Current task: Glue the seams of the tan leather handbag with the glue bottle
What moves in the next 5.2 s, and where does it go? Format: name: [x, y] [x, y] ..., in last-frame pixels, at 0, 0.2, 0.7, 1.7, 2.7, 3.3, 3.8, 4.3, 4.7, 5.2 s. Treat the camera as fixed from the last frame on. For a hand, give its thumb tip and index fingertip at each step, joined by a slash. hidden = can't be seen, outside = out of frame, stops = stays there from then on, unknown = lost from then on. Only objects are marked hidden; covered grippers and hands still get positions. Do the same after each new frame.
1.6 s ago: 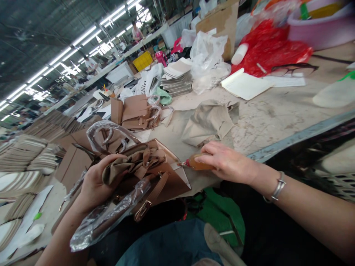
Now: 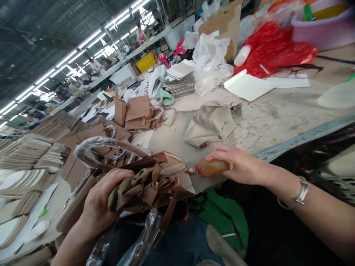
tan leather handbag: [150, 185] [149, 186] [150, 186] [148, 190] [146, 197] [146, 196] [147, 194] [147, 193] [147, 193] [153, 209]
amber glue bottle with red nozzle: [211, 167] [210, 164] [211, 164] [212, 163] [216, 172] [215, 169] [215, 167] [215, 166] [215, 170] [219, 181]
left hand: [129, 189]/[133, 180] [129, 189]/[133, 179] [131, 191]/[134, 181] [127, 201]/[133, 188] [126, 210]/[133, 196] [127, 207]/[134, 193] [127, 205]/[134, 191] [130, 206]/[134, 193] [131, 212]/[132, 193] [118, 244]/[132, 217]
right hand: [223, 167]/[206, 163] [221, 164]/[208, 162] [221, 168]/[208, 162] [222, 167]/[208, 160] [226, 175]/[211, 169] [223, 172]/[210, 165] [223, 172]/[210, 165] [223, 172]/[212, 164] [224, 173]/[211, 166] [232, 182]/[214, 181]

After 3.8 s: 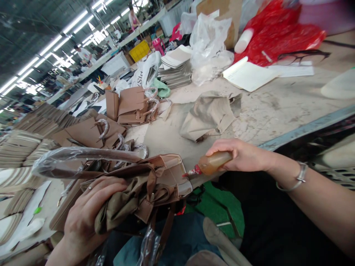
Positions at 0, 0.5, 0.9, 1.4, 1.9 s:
tan leather handbag: [140, 191] [140, 191] [140, 190] [148, 206] [125, 173]
amber glue bottle with red nozzle: [213, 162] [213, 160] [213, 165] [217, 176] [218, 162]
left hand: [118, 204]/[125, 190] [121, 205]/[125, 191] [123, 212]/[124, 191] [110, 244]/[124, 216] [99, 183]/[96, 173]
right hand: [221, 166]/[208, 159] [221, 166]/[209, 159] [222, 168]/[209, 161] [230, 177]/[211, 175] [222, 171]/[211, 154]

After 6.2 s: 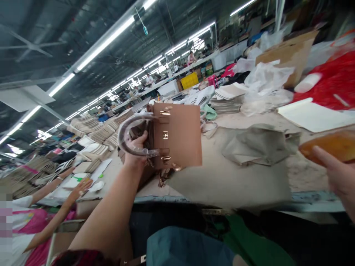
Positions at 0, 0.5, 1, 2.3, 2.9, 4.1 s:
tan leather handbag: [173, 136] [172, 160] [188, 166] [187, 181] [192, 182] [190, 183]
amber glue bottle with red nozzle: [330, 148] [324, 153] [321, 157] stops
left hand: [147, 133]/[146, 129] [155, 167]/[156, 160] [172, 177]/[174, 171] [194, 208]/[197, 200] [194, 244]/[196, 231] [191, 217]/[199, 213]
right hand: [309, 144]/[323, 138] [299, 159]/[336, 156] unknown

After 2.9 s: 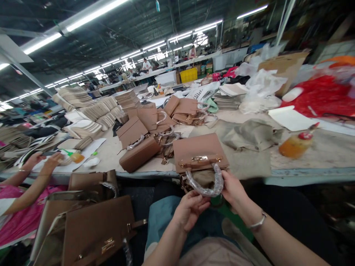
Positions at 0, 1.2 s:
left hand: [204, 197]/[202, 192] [199, 181]/[204, 181]
right hand: [215, 170]/[216, 169] [215, 177]/[215, 171]

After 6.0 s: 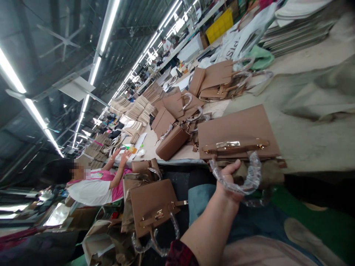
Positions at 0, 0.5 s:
left hand: [239, 162]/[241, 163] [233, 162]/[239, 156]

